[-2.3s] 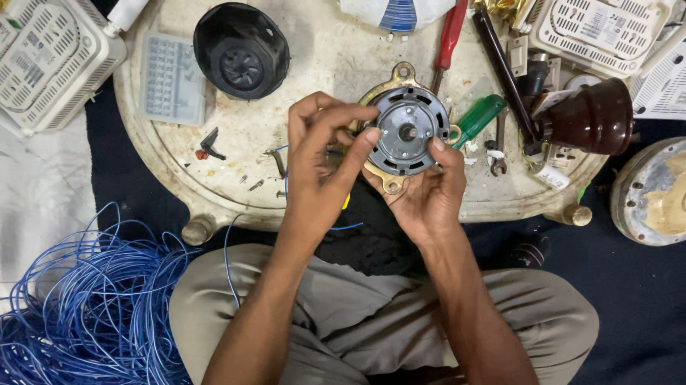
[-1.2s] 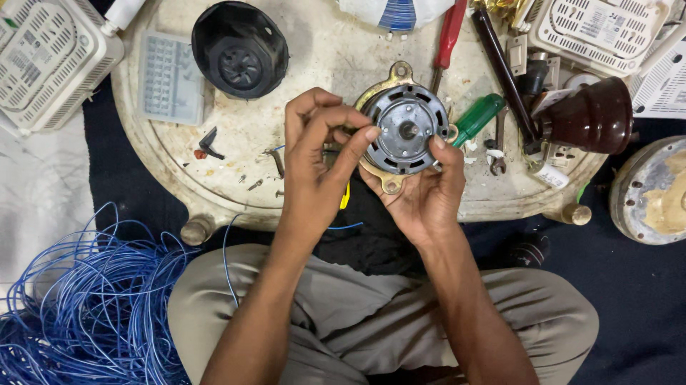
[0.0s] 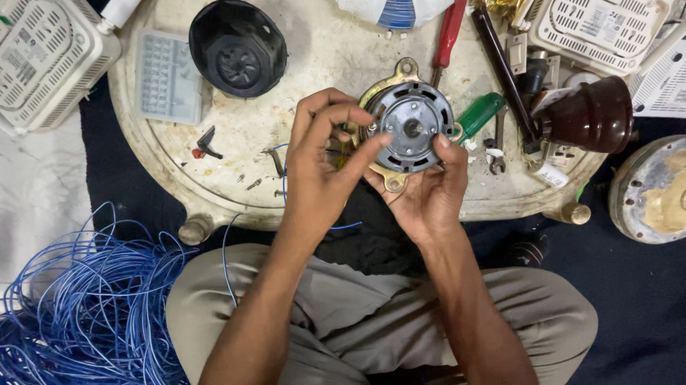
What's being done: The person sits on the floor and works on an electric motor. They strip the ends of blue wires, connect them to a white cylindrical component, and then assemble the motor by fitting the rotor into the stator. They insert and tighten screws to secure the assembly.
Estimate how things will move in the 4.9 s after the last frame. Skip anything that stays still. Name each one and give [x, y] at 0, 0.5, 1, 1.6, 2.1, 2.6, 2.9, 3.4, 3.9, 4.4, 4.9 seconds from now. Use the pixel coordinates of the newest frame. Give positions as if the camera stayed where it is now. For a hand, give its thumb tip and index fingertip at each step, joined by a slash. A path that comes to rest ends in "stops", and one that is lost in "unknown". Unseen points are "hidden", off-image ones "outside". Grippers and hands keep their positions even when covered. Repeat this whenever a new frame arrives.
electric motor with brass flange: [409, 126] [408, 128] [408, 129] [412, 128] [414, 125] [416, 123] [407, 122] [404, 122] [412, 132] [395, 168] [376, 200]
long metal bolt: hidden hidden hidden hidden hidden hidden hidden hidden [332, 148] [328, 118] [339, 122]
left hand: [382, 139]/[367, 116] [375, 139]/[371, 121] [374, 139]/[375, 125] [376, 142]/[366, 122] [353, 130]/[350, 113] [298, 176]/[303, 172] [297, 156]/[302, 153] [301, 161]/[304, 158] [329, 152]/[329, 136] [306, 109]/[296, 96] [304, 96]/[298, 88]
right hand: [445, 136]/[398, 119] [443, 138]/[401, 113] [442, 138]/[399, 117] [448, 136]/[403, 115] [455, 130]/[399, 117] [458, 133]/[402, 110] [449, 130]/[396, 113] [446, 130]/[389, 112] [464, 135]/[393, 115] [424, 176]/[396, 144] [391, 241]/[389, 133]

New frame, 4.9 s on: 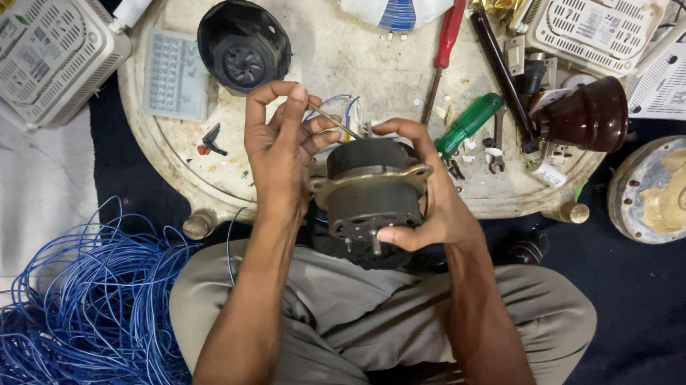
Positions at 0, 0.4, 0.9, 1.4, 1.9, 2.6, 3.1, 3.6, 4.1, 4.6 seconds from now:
electric motor with brass flange: [371, 196] [364, 207] [380, 196] [367, 200] [367, 199] [371, 196] [368, 203] [364, 204] stops
long metal bolt: [334, 121] [352, 132] hidden hidden hidden hidden hidden hidden hidden hidden
left hand: [300, 95]/[295, 88] [335, 103]/[331, 102] [350, 119]/[348, 120] [360, 125]/[353, 134] [357, 126]/[351, 132] [357, 125]/[356, 132] [357, 126]/[356, 138] [352, 133]/[356, 142] [351, 134]/[350, 143] [347, 140]/[351, 151]
right hand: [385, 236]/[383, 130] [387, 244]/[367, 160] [408, 212]/[386, 148] [389, 214]/[383, 148] [392, 212]/[380, 150] [393, 208]/[378, 150] [395, 214]/[376, 152] [389, 219]/[369, 157] [382, 214]/[365, 163] [387, 211]/[366, 158]

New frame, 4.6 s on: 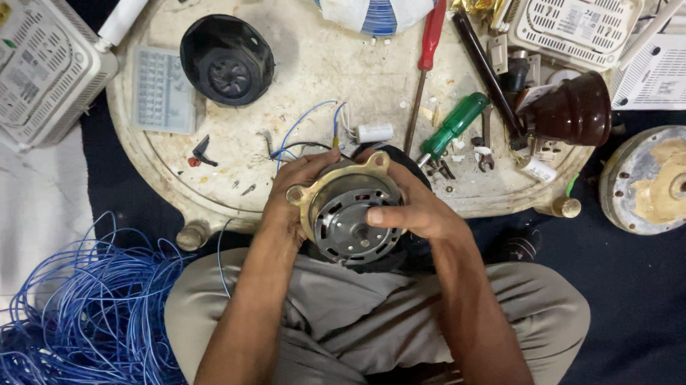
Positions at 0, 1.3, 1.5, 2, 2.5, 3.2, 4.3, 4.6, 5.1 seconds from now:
electric motor with brass flange: [352, 214] [350, 217] [348, 219] [341, 219] [342, 209] [352, 171] [347, 169] [346, 171] [345, 180]
left hand: [334, 150]/[340, 160] [334, 144]/[336, 152] [332, 143]/[336, 152] [326, 148]/[329, 157] [303, 130]/[305, 127] [317, 155]/[300, 119] [279, 137]/[256, 112] [304, 136]/[287, 114] [322, 131]/[312, 113]
right hand: [374, 218]/[354, 166] [375, 224]/[358, 174] [371, 231]/[358, 179] [364, 232]/[350, 184] [357, 253]/[349, 163] [351, 219]/[357, 169] [347, 216]/[347, 166] [343, 218]/[345, 165] [343, 223]/[348, 159]

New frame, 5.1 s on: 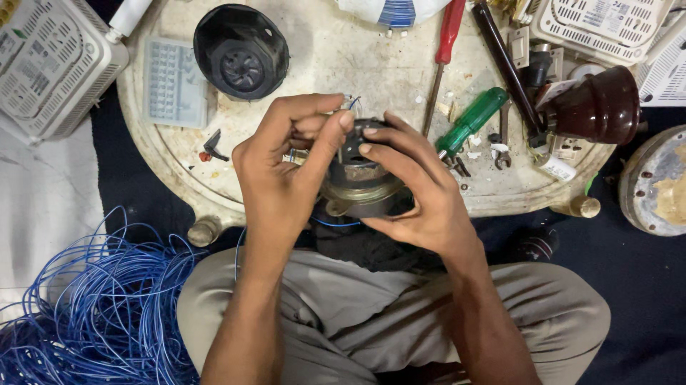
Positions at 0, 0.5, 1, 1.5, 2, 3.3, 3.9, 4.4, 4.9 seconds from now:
electric motor with brass flange: [362, 171] [353, 207] [370, 191] [369, 193] [374, 195] [375, 195] [373, 201] [379, 190] [383, 194]
left hand: [342, 119]/[333, 100] [334, 113]/[320, 109] [338, 113]/[333, 122] [337, 129]/[341, 135] [339, 124]/[346, 127] [338, 111]/[349, 106] [336, 103]/[347, 107] [345, 108]/[353, 104] [351, 106]/[363, 101]
right hand: [359, 215]/[367, 149] [361, 253]/[357, 157] [386, 190]/[381, 132] [374, 195]/[375, 146] [383, 202]/[382, 141] [392, 208]/[386, 134] [386, 216]/[388, 133] [394, 190]/[396, 124] [398, 200]/[404, 130]

